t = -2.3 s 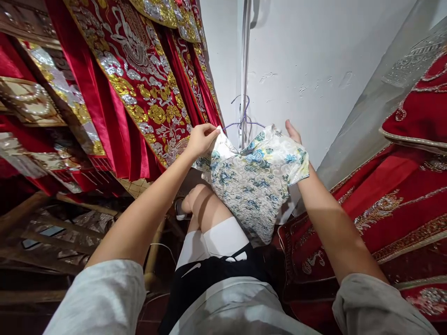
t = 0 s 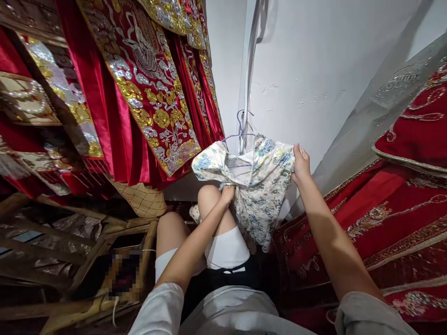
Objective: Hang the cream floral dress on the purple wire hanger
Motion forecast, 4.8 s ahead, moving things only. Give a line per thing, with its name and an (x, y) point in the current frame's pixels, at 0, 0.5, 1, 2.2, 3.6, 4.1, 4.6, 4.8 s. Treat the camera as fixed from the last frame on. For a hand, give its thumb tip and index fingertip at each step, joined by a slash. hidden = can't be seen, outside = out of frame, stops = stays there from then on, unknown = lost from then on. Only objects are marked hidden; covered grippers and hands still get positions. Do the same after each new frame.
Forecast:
cream floral dress: (255, 181) (229, 171) (231, 184) (232, 182) (230, 174) (237, 193) (247, 206) (237, 219)
purple wire hanger: (241, 146) (231, 142) stops
left hand: (236, 183)/(237, 182) (211, 179)/(212, 178) unknown
right hand: (295, 144)/(291, 147) (271, 160)/(267, 163) (263, 177)/(269, 178) (230, 208)/(231, 217) (233, 183)/(232, 192) (233, 206)/(233, 214) (255, 190)/(242, 200) (237, 193)/(234, 195)

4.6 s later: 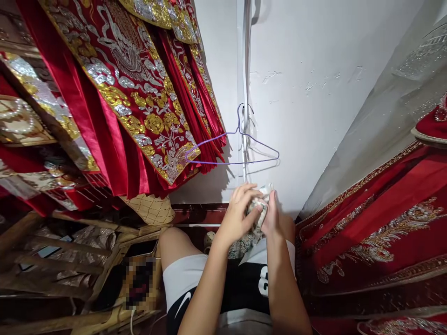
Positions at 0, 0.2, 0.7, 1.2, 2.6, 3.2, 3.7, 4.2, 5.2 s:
cream floral dress: (257, 212) (247, 228) (235, 205) (235, 201) (242, 194) (206, 234) (240, 187) (240, 193) (237, 192)
purple wire hanger: (234, 147) (234, 147) (234, 147) (234, 147) (234, 147) (194, 177) (254, 129) (241, 147) (241, 147)
left hand: (262, 206)/(264, 196) (249, 190)/(253, 184) (206, 190)/(203, 191) (212, 166)/(211, 168) (207, 146)/(209, 151) (201, 138)/(223, 158) (220, 169)/(226, 167) (231, 221)/(228, 207) (238, 227)/(237, 218)
right hand: (264, 193)/(250, 205) (244, 198)/(241, 200) (256, 165)/(250, 164) (259, 172)/(255, 175) unknown

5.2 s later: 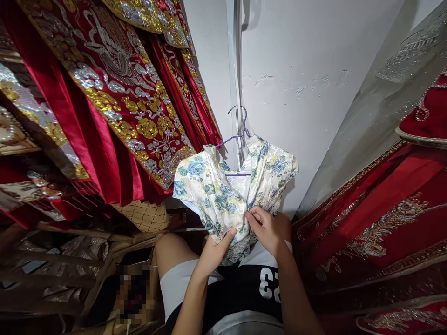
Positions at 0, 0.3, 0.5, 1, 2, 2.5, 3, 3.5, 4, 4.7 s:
cream floral dress: (234, 194) (231, 193) (238, 188) (238, 183) (239, 181) (247, 204) (237, 237) (237, 234) (240, 203) (242, 198)
left hand: (236, 229)/(235, 220) (208, 220)/(194, 215) (237, 222)/(234, 214) (252, 230)/(253, 232) (176, 170)/(180, 171) (215, 196)/(215, 199) (239, 207)/(243, 212) (236, 214)/(240, 209) (202, 196)/(205, 193) (202, 168)/(204, 166)
right hand: (246, 214)/(250, 223) (253, 212)/(256, 225) (241, 220)/(241, 230) (256, 148)/(253, 159) (244, 202)/(242, 210) (245, 220)/(247, 231) (242, 201)/(233, 207) (240, 209)/(243, 211) (254, 153)/(257, 157) (266, 170)/(275, 176)

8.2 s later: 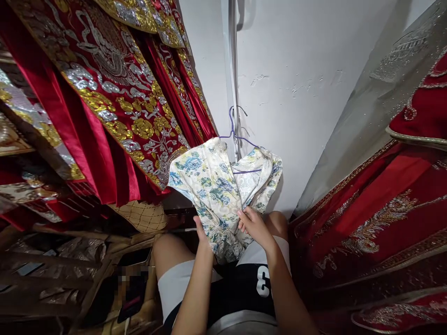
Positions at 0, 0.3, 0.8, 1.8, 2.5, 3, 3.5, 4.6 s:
cream floral dress: (225, 191) (223, 192) (230, 185) (236, 180) (238, 185) (240, 182) (245, 202) (233, 204)
left hand: (211, 207)/(221, 204) (218, 216)/(217, 204) (218, 217)/(208, 210) (246, 219)/(247, 224) (235, 154)/(237, 156) (181, 194)/(184, 188) (228, 204)/(232, 211) (193, 179)/(198, 181)
right hand: (237, 212)/(242, 220) (234, 212)/(236, 218) (240, 213)/(244, 224) (238, 155)/(237, 165) (241, 164)/(242, 174) (241, 208)/(242, 218) (250, 199)/(235, 208) (263, 172)/(257, 172)

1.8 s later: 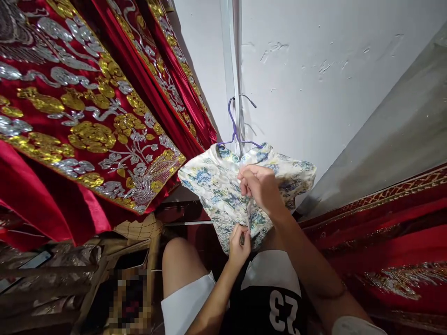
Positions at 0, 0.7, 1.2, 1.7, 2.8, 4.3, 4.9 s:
cream floral dress: (237, 191) (241, 215) (242, 194) (250, 227) (234, 219) (233, 210) (228, 263)
purple wire hanger: (237, 141) (237, 141) (237, 141) (237, 141) (237, 141) (237, 141) (168, 209)
left hand: (248, 232)/(249, 237) (238, 177)/(241, 175) (172, 205)/(175, 198) (227, 239)/(232, 243) (184, 190)/(192, 189) (166, 168)/(192, 167) (174, 165)/(181, 188)
right hand: (241, 167)/(240, 180) (246, 185)/(247, 198) (244, 231)/(245, 243) (255, 222)/(236, 227) (272, 181)/(263, 180) (295, 167)/(274, 169) (248, 240)/(234, 216)

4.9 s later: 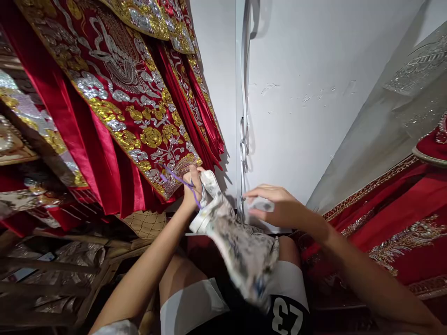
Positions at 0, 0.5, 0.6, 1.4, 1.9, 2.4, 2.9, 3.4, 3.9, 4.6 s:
cream floral dress: (236, 240) (218, 215) (239, 199) (239, 196) (236, 198) (236, 193) (250, 192) (244, 191) (246, 197) (255, 193)
purple wire hanger: (192, 191) (238, 178) (261, 157) (242, 157) stops
left hand: (198, 159)/(199, 179) (221, 180)/(227, 176) (211, 185)/(221, 185) (229, 230)/(229, 222) (238, 231)/(233, 221) (237, 231)/(231, 223) (244, 233)/(245, 237) (251, 233)/(250, 236) (248, 165)/(252, 163) (198, 205)/(199, 200)
right hand: (253, 212)/(242, 198) (272, 197)/(271, 174) (283, 186)/(287, 167) (253, 220)/(254, 223) (248, 227)/(256, 235) (246, 224)/(251, 237) (245, 221)/(246, 235) (259, 154)/(254, 165) (253, 166)/(250, 175) (259, 209)/(258, 220)

